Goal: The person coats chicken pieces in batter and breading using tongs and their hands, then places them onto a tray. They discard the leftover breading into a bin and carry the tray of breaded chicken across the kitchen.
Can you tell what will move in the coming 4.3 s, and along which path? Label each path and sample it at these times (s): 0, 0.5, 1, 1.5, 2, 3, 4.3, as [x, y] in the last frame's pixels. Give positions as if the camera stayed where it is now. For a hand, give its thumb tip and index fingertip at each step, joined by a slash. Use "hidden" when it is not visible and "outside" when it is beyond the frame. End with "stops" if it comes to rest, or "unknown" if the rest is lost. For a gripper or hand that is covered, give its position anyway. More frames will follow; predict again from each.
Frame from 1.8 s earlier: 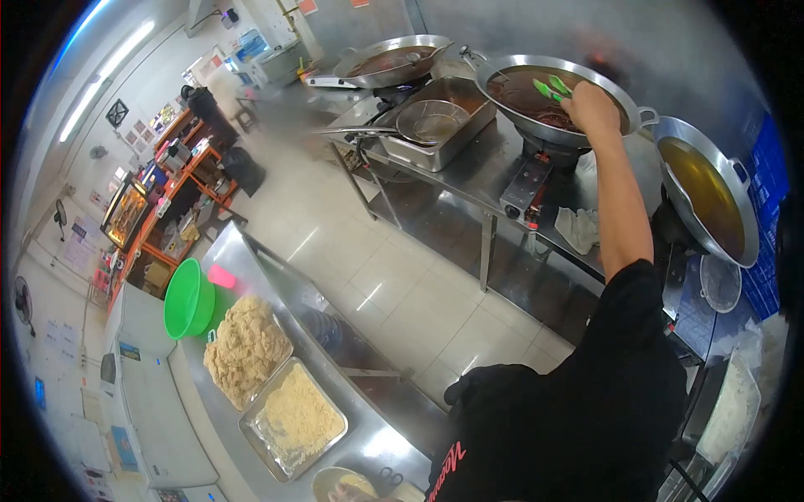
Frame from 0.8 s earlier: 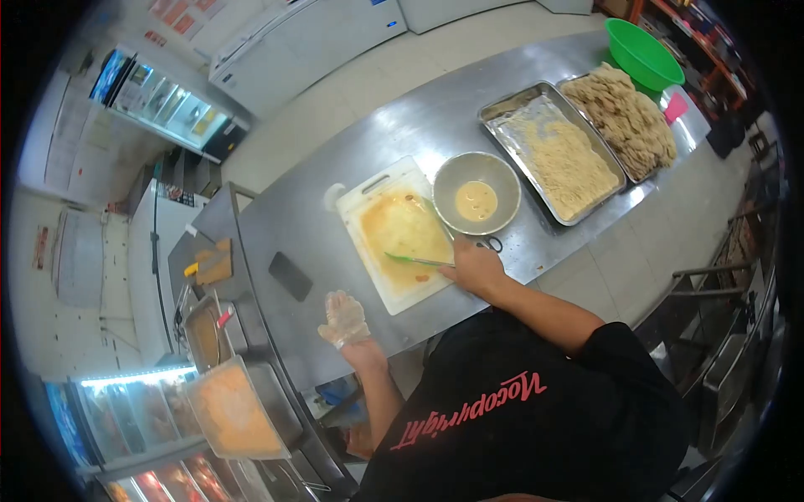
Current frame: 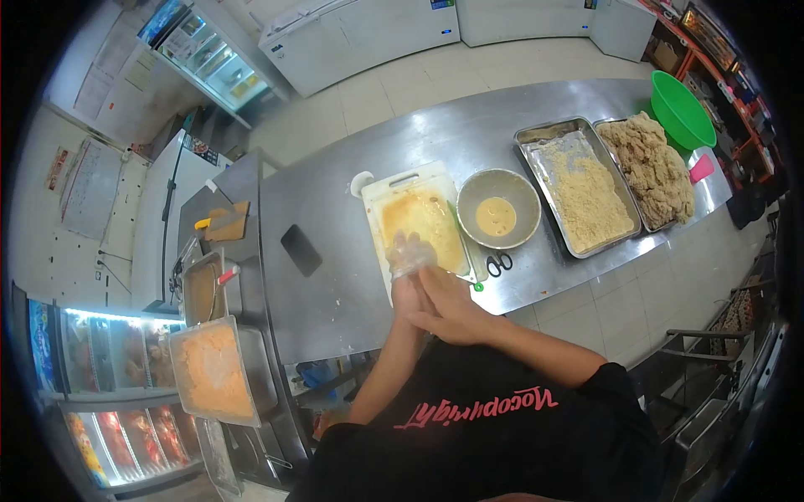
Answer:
steel breading tray: [579, 187] [579, 187] [579, 187] [579, 187] [579, 187] [642, 237] [672, 326]
left hand: [396, 253]/[405, 235] [424, 274]/[429, 264] [405, 305]/[415, 289] [387, 299]/[393, 290] [426, 272]/[434, 266] [446, 260]/[455, 258] [676, 306]/[679, 288]
right hand: [413, 313]/[417, 280] [423, 278]/[421, 294] [398, 248]/[400, 239] [465, 275]/[467, 262] [587, 259]/[582, 262] [663, 321]/[662, 312] [712, 325]/[719, 323]

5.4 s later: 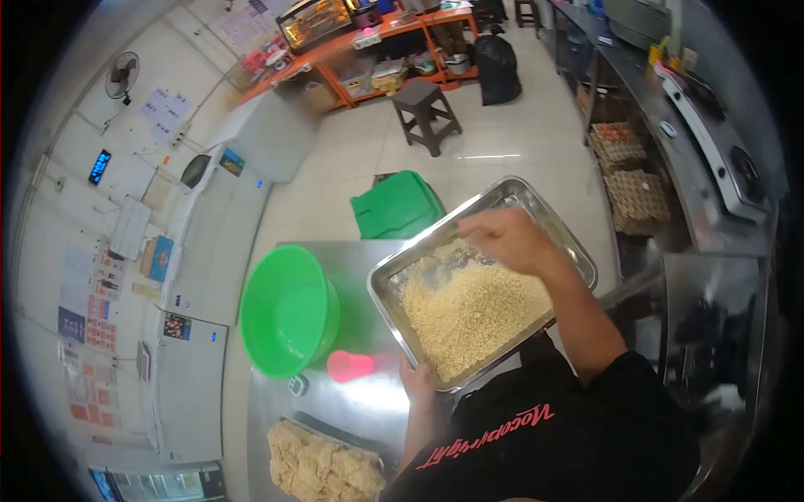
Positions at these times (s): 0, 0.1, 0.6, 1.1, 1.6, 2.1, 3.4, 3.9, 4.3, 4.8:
steel breading tray: [480, 284] [478, 252] [493, 164] [457, 103] [428, 106] [436, 113] [413, 144] [381, 180] [358, 182] [362, 177]
trash bin with green lid: [397, 207] [397, 207] [397, 207] [397, 207] [397, 207] [397, 207] [355, 223] [355, 220] [348, 214] [354, 220]
left hand: [431, 367]/[415, 336] [438, 333]/[418, 306] [465, 218]/[450, 206] [430, 139]/[420, 133] [414, 143]/[405, 142] [405, 156]/[408, 157] [409, 217]/[405, 221] [402, 226]/[391, 229] [389, 219]/[373, 226] [412, 222]/[406, 230]
right hand: [471, 248]/[464, 240] [492, 193]/[486, 189] [503, 117]/[502, 119] [511, 72]/[514, 72] [472, 84]/[469, 89] [481, 89]/[480, 90] [439, 115]/[437, 120] [392, 161]/[383, 156] [370, 166]/[346, 164] [370, 160]/[352, 167]

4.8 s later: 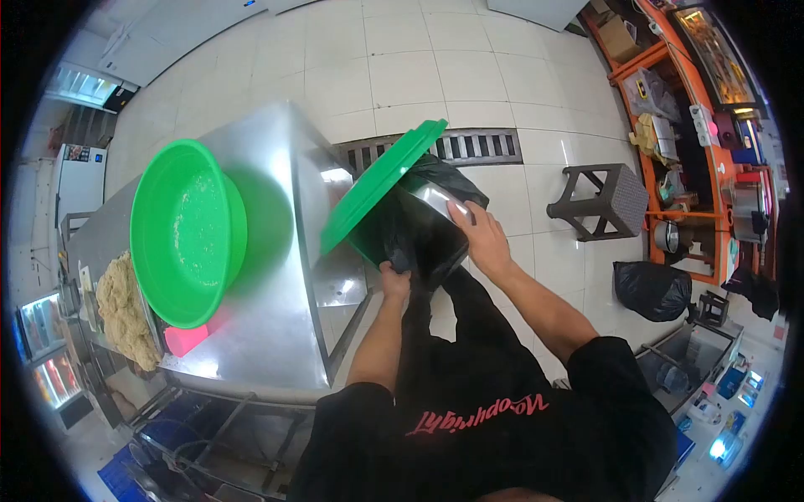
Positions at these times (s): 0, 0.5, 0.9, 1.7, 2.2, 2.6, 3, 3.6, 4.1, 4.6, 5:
steel breading tray: [435, 231] [433, 240] [503, 225] [572, 228] [330, 397] [259, 435] [201, 438] [129, 384] [118, 304] [112, 284] [112, 284]
trash bin with green lid: [384, 193] [389, 195] [402, 230] stops
left hand: [405, 271]/[394, 263] [393, 283]/[383, 276] [399, 335]/[397, 334] [395, 406]/[412, 399] [322, 481]/[330, 460] [287, 494]/[279, 483] [234, 479]/[230, 472] [148, 413]/[148, 408] [121, 347]/[128, 342] [125, 342]/[131, 342] [127, 346]/[132, 348]
right hand: [475, 230]/[452, 206] [481, 237]/[457, 216] [539, 264]/[546, 236] [596, 315]/[592, 302] [388, 401]/[369, 381] [220, 438]/[225, 434] [204, 416]/[213, 415] [144, 387]/[151, 390] [144, 356]/[150, 360] [163, 345]/[166, 346] [160, 346]/[164, 349]

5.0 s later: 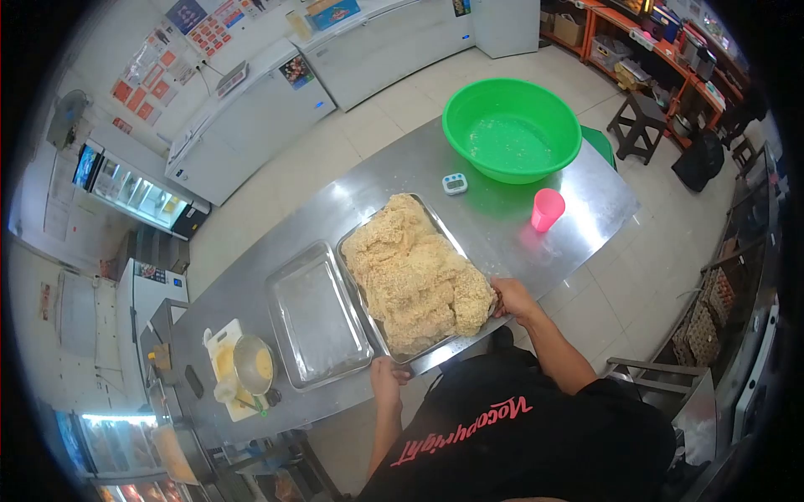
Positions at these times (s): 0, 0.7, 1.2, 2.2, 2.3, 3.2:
tray of breaded chicken: [416, 277] [415, 276] [416, 268] [429, 263] [438, 262] [497, 246]
left hand: [385, 357]/[393, 359] [385, 354]/[393, 358] [367, 345]/[377, 353] [358, 280]/[372, 286] [364, 274]/[378, 280] [437, 199]/[435, 215]
right hand: [493, 277]/[487, 295] [458, 250]/[459, 262] [470, 248]/[476, 262] [491, 244]/[485, 251] [499, 251]/[494, 258] [552, 303]/[546, 311]

